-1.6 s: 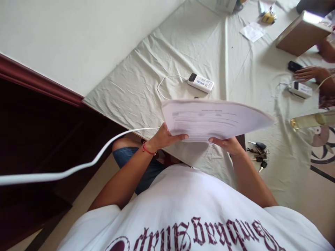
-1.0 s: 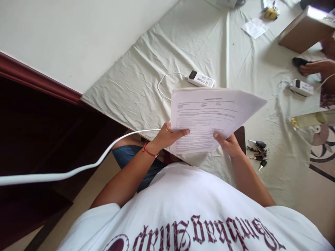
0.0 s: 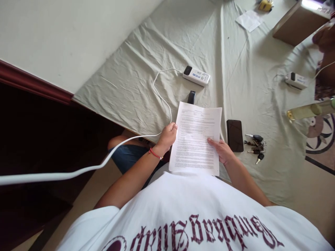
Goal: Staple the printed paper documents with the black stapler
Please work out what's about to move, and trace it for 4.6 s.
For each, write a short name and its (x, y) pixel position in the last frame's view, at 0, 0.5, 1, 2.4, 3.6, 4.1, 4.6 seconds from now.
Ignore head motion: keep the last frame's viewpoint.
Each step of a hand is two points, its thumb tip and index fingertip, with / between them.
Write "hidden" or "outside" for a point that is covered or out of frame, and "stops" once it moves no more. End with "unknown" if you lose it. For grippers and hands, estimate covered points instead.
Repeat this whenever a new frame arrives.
stack of printed papers: (196, 138) (195, 142) (194, 144) (197, 141) (198, 139) (197, 138) (206, 148)
black stapler: (192, 98) (192, 98) (192, 98) (190, 105) (186, 100) stops
left hand: (179, 123)/(179, 130) (174, 127)/(176, 132) (174, 127)/(178, 133) (179, 124)/(181, 127) (179, 124)/(182, 127) (179, 126)/(181, 131) (188, 131)/(184, 135)
right hand: (207, 139)/(206, 139) (205, 142)/(205, 142) (205, 145)/(205, 144) (178, 85)/(181, 77) (203, 99)/(202, 96) (216, 130)/(218, 124) (220, 138)/(222, 136)

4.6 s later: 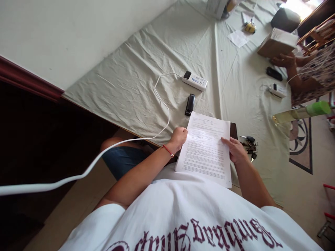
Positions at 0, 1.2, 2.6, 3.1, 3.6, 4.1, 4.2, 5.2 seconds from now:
stack of printed papers: (206, 148) (195, 129) (195, 127) (194, 127) (195, 127) (197, 124) (197, 124) (193, 127)
left hand: (188, 132)/(185, 136) (179, 134)/(179, 135) (167, 131)/(167, 127) (170, 132)/(171, 133) (169, 130)/(167, 134) (167, 131)/(163, 130) (167, 131)/(164, 130) (170, 132)/(167, 134)
right hand: (220, 139)/(220, 136) (209, 129)/(208, 126) (212, 129)/(211, 126) (212, 129)/(211, 126) (211, 129)/(211, 127) (217, 127)/(216, 123) (217, 127)/(216, 124) (212, 129)/(213, 131)

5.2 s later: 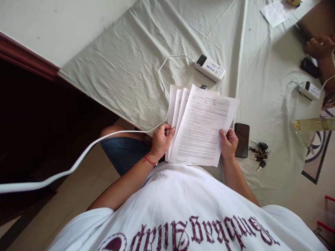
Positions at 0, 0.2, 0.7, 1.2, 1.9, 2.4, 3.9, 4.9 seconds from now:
left hand: (174, 129)/(170, 130) (172, 127)/(169, 129) (173, 127)/(175, 126) (178, 131)/(179, 131) (176, 127)/(172, 129) (173, 127)/(175, 126) (172, 127)/(172, 122) (175, 127)/(174, 127)
right hand: (222, 131)/(222, 132) (225, 129)/(225, 130) (226, 130)/(225, 127) (225, 129)/(224, 127) (222, 134)/(222, 130) (229, 132)/(229, 127) (226, 125)/(226, 130) (213, 125)/(220, 120)

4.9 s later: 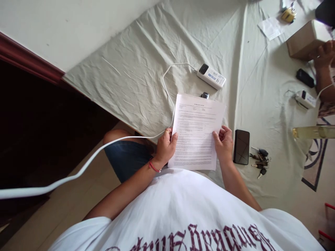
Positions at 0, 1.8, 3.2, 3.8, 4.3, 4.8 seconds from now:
stack of printed papers: (196, 132) (229, 133) (200, 153) (201, 153) (204, 147) (204, 147)
left hand: (177, 133)/(175, 132) (199, 144)/(195, 149) (187, 135)/(188, 140) (189, 136)/(190, 141) (190, 136)/(188, 139) (186, 135)/(187, 141)
right hand: (214, 132)/(221, 127) (231, 139)/(229, 134) (212, 150)/(212, 152) (214, 149)/(215, 152) (217, 145)/(217, 147) (217, 146)/(216, 149)

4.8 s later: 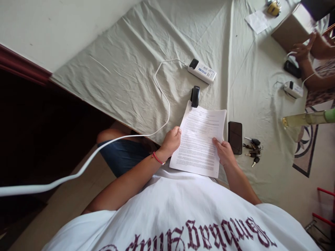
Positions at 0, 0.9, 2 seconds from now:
right hand: (211, 138)/(211, 141) (206, 90)/(210, 77) (188, 79)/(188, 81)

